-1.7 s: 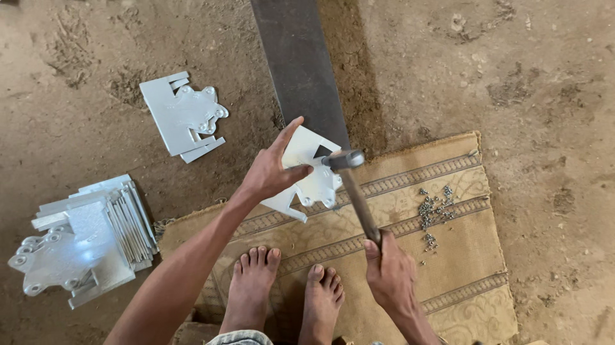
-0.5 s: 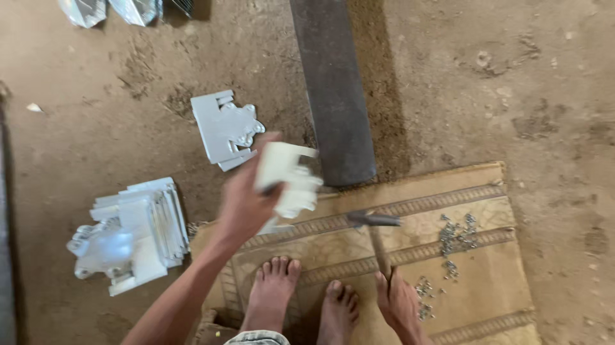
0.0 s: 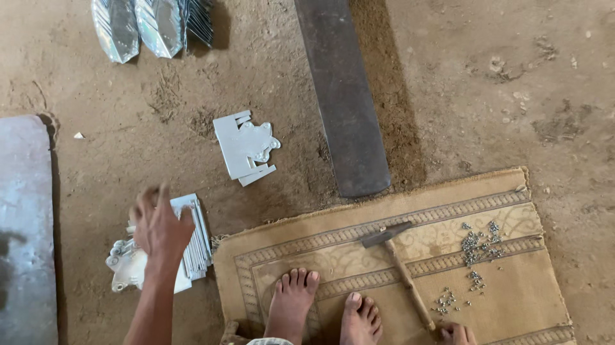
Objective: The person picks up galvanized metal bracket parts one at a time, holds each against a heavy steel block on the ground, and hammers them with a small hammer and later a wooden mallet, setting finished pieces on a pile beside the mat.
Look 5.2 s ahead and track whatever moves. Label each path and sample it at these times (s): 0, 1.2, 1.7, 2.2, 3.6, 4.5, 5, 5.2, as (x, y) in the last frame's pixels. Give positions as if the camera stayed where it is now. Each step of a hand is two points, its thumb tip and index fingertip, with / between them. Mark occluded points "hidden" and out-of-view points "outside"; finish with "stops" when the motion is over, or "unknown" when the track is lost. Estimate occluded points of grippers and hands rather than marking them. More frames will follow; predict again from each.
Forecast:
wooden-handled hammer: (401, 267) (397, 253) (444, 259) (453, 281) (402, 236) (383, 246) (400, 230) (400, 230)
galvanized metal bracket: (243, 146) (347, 168) (349, 166) (347, 166) (346, 167) (343, 168) (314, 173) (317, 165)
left hand: (187, 212)/(165, 187) (347, 157)/(317, 120) (345, 160)/(315, 124) (344, 160)/(316, 122) (343, 161)/(314, 125) (341, 164)/(313, 128) (312, 164)/(318, 151) (314, 157)/(322, 144)
right hand: (440, 316)/(443, 311) (387, 269)/(404, 251) (426, 299)/(423, 293) (421, 285)/(419, 278) (406, 274)/(410, 273) (392, 281)/(396, 282) (475, 289)/(479, 283) (469, 287)/(476, 289)

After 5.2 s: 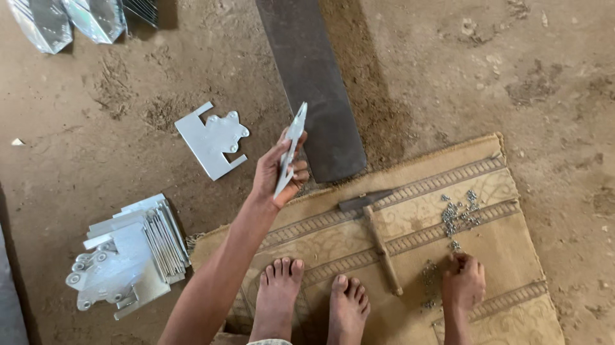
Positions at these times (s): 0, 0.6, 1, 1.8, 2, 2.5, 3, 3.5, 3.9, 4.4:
wooden-handled hammer: (379, 236) (379, 236) (379, 236) (408, 202) (432, 233) (586, 257) (381, 247) stops
galvanized metal bracket: (291, 150) (313, 156) (312, 157) (313, 159) (313, 159) (313, 159) (308, 165) (314, 183) (305, 177) (309, 177)
left hand: (285, 144)/(294, 127) (314, 148)/(280, 111) (310, 151)/(278, 114) (310, 155)/(276, 117) (310, 153)/(276, 116) (311, 154)/(278, 116) (309, 160)/(280, 119) (315, 173)/(291, 130) (305, 168)/(284, 131) (310, 168)/(288, 127)
right hand: (452, 256)/(459, 257) (380, 220)/(379, 214) (365, 230)/(378, 210) (412, 267)/(405, 266) (406, 276)/(404, 266) (478, 281)/(476, 270) (403, 273)/(406, 273) (461, 259)/(462, 255) (348, 184)/(350, 182) (403, 279)/(409, 280)

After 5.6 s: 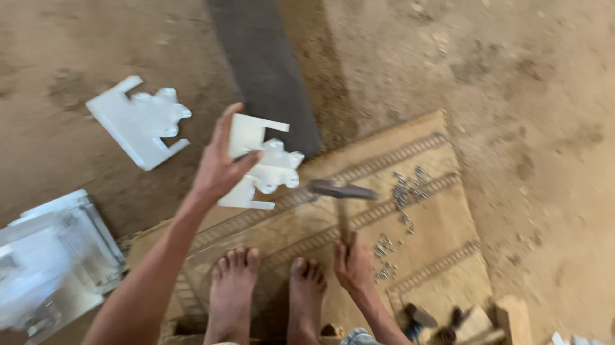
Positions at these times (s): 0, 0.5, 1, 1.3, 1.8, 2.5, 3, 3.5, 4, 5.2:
wooden-handled hammer: (343, 213) (344, 184) (344, 184) (344, 184) (360, 215) (480, 278) (343, 222) (347, 229) (347, 229) (372, 206)
galvanized metal bracket: (258, 163) (275, 181) (267, 185) (268, 178) (268, 174) (267, 172) (5, 286) stops
galvanized metal bracket: (138, 122) (138, 122) (138, 122) (138, 122) (138, 122) (138, 122) (138, 122) (138, 122) (144, 129) (268, 131)
left hand: (261, 155)/(236, 106) (281, 173)/(265, 123) (273, 177)/(258, 122) (272, 170)/(256, 119) (274, 166)/(258, 115) (271, 165)/(255, 113) (31, 239)/outside (102, 140)/(42, 98) (129, 128)/(91, 95) (266, 126)/(217, 79)
right hand: (336, 239)/(345, 242) (422, 226)/(424, 223) (314, 194)/(316, 187) (318, 190)/(320, 172) (366, 271)/(363, 266) (393, 271)/(392, 257) (312, 255)/(324, 254) (284, 248)/(313, 245) (404, 278)/(405, 272) (367, 256)/(367, 248)

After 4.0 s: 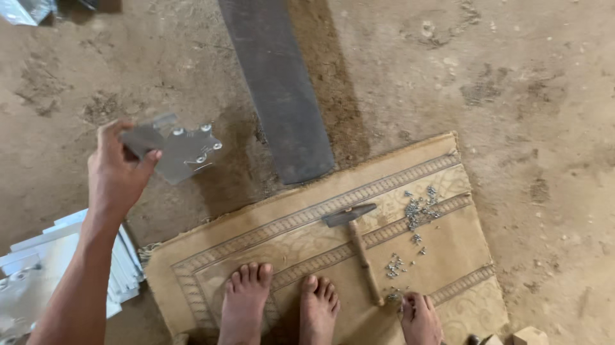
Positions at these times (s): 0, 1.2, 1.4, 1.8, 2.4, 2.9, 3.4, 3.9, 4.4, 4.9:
wooden-handled hammer: (361, 249) (385, 224) (392, 246) (518, 258) (362, 248) (362, 248) (362, 248) (362, 248) (362, 248) (368, 222)
galvanized metal bracket: (173, 149) (286, 152) (286, 150) (288, 150) (273, 166) (274, 165) stops
left hand: (163, 149)/(132, 119) (286, 147)/(243, 105) (285, 147)/(242, 103) (284, 145)/(242, 101) (286, 160)/(247, 111) (280, 160)/(241, 112) (278, 160)/(241, 116) (278, 160)/(239, 117) (278, 152)/(242, 116) (277, 162)/(240, 120)
right hand: (416, 297)/(417, 291) (380, 273)/(380, 266) (357, 254)/(362, 245) (418, 276)/(423, 264) (422, 252)/(418, 253) (416, 240)/(425, 238) (418, 235)/(421, 240) (409, 233)/(411, 232) (335, 178)/(332, 167) (384, 284)/(374, 283)

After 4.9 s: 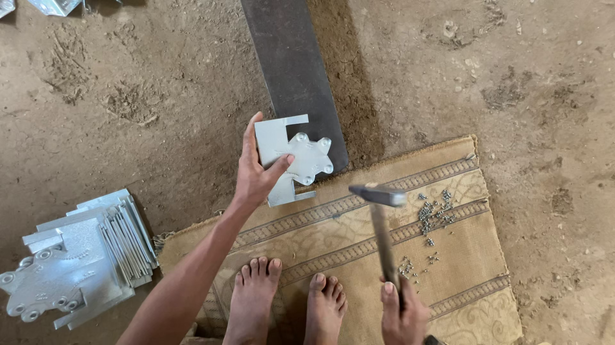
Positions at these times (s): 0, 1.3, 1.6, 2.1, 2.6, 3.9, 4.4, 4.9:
wooden-handled hammer: (381, 225) (396, 241) (357, 245) (370, 257) (370, 257) (370, 257) (370, 257) (363, 237)
galvanized metal bracket: (291, 160) (290, 161) (284, 163) (264, 251) (342, 311) (273, 206) (290, 181) (295, 176)
left hand: (292, 159)/(257, 114) (289, 157)/(257, 111) (286, 157)/(256, 110) (265, 237)/(246, 179) (334, 318)/(332, 255) (271, 192)/(246, 147) (291, 168)/(263, 126) (300, 165)/(274, 120)
right hand: (395, 290)/(385, 288) (377, 256)/(378, 249) (374, 276)/(380, 270) (400, 299)/(404, 290) (447, 276)/(450, 270) (433, 305)/(436, 299) (338, 204)/(338, 201) (371, 258)/(383, 253)

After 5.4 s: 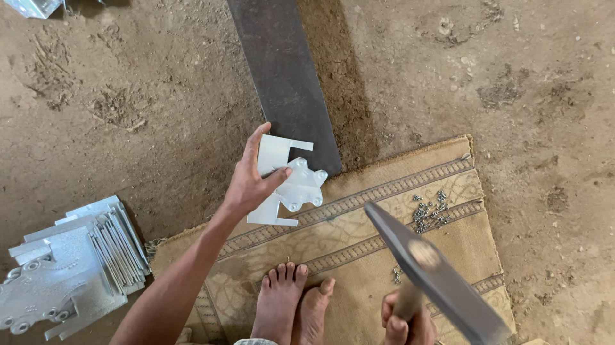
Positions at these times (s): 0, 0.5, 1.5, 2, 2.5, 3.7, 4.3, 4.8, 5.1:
wooden-handled hammer: (421, 273) (401, 273) (365, 244) (355, 238) (355, 238) (355, 238) (371, 240) (346, 208) (452, 280)
galvanized metal bracket: (286, 182) (284, 180) (282, 184) (290, 195) (281, 202) (270, 202) (287, 195) (284, 194) (282, 193)
left hand: (289, 171)/(266, 124) (287, 171)/(265, 123) (290, 173)/(266, 123) (298, 183)/(281, 133) (288, 192)/(277, 138) (276, 190)/(271, 139) (296, 187)/(285, 136) (295, 183)/(281, 131) (291, 183)/(278, 132)
right hand: (398, 307)/(385, 298) (374, 281)/(373, 275) (359, 258)/(361, 257) (340, 254)/(332, 249) (306, 187)/(316, 164) (313, 193)/(313, 186) (385, 282)/(388, 278) (362, 268)/(366, 262) (391, 284)/(400, 270)

